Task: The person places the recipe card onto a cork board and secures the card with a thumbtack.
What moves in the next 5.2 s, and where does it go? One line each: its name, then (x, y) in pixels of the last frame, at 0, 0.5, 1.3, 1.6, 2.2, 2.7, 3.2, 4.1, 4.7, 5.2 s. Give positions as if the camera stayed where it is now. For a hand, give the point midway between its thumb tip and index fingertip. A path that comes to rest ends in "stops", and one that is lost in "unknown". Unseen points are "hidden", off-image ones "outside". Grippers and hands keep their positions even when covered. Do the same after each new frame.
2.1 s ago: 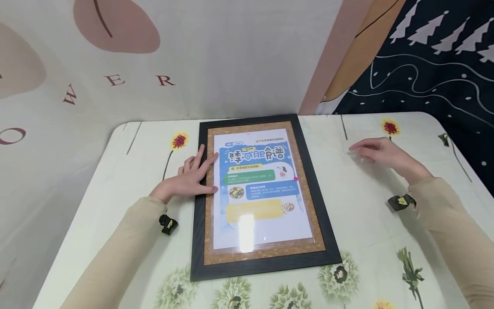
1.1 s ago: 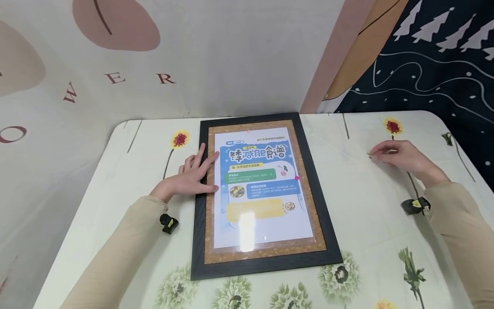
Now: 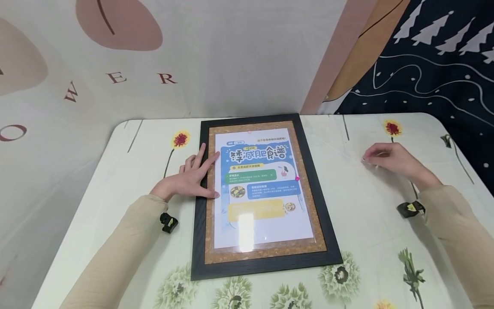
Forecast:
white thumbtack: (364, 160) (348, 156) (326, 160) (320, 158) (300, 143) (275, 144) (251, 152) (227, 168) (215, 180) (215, 181)
right hand: (358, 158) (345, 153) (321, 154) (312, 151) (292, 141) (266, 145) (241, 153) (219, 170) (208, 179) (207, 181)

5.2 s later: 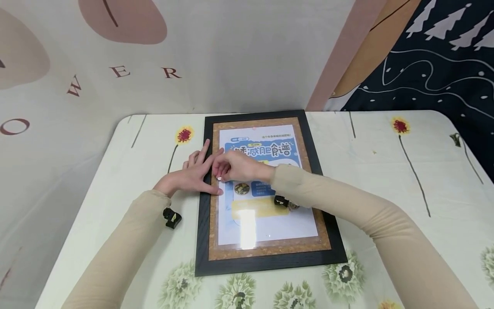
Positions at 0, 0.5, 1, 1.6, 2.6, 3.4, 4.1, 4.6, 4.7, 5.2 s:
right hand: (211, 178) (212, 178) (212, 180) (211, 179) (212, 179) (212, 176) (233, 175) (274, 171) (283, 170) (317, 160)

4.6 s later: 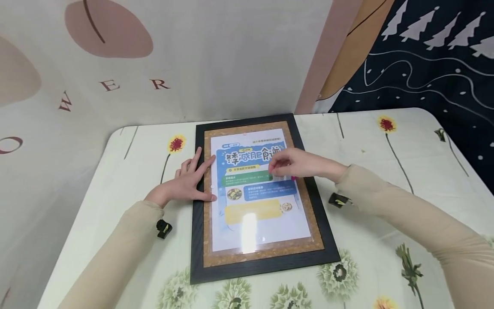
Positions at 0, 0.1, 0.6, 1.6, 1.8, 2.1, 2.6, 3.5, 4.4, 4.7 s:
yellow thumbtack: (363, 152) (363, 152) (363, 152) (363, 152) (363, 152) (362, 153) (361, 153) (360, 152) (356, 152) (347, 153)
right hand: (264, 174) (273, 173) (306, 161) (357, 145) (357, 145) (357, 148) (356, 150) (354, 151) (350, 151) (342, 151)

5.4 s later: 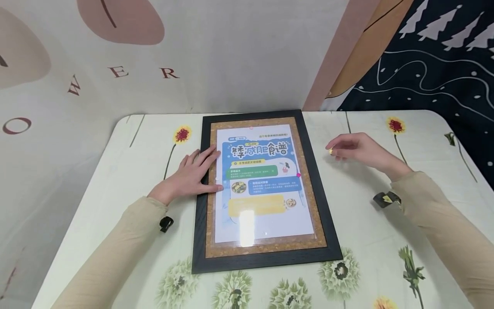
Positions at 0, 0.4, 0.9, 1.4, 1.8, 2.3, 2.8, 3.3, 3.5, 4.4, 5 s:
yellow thumbtack: (330, 151) (323, 147) (310, 153) (297, 167) (291, 171) (287, 175) (280, 189) (272, 206) (271, 212) (264, 230) (263, 232)
right hand: (324, 150) (317, 148) (303, 153) (290, 169) (284, 172) (280, 176) (272, 191) (264, 208) (262, 214) (255, 231) (257, 230)

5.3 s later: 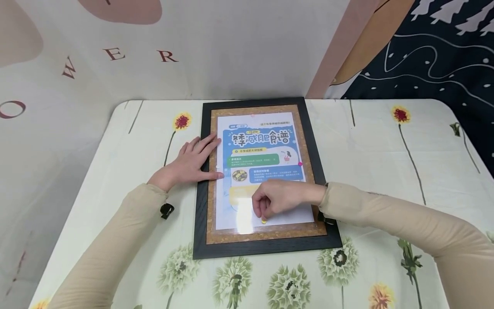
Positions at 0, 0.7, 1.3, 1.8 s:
right hand: (255, 220) (255, 216) (255, 216) (270, 194)

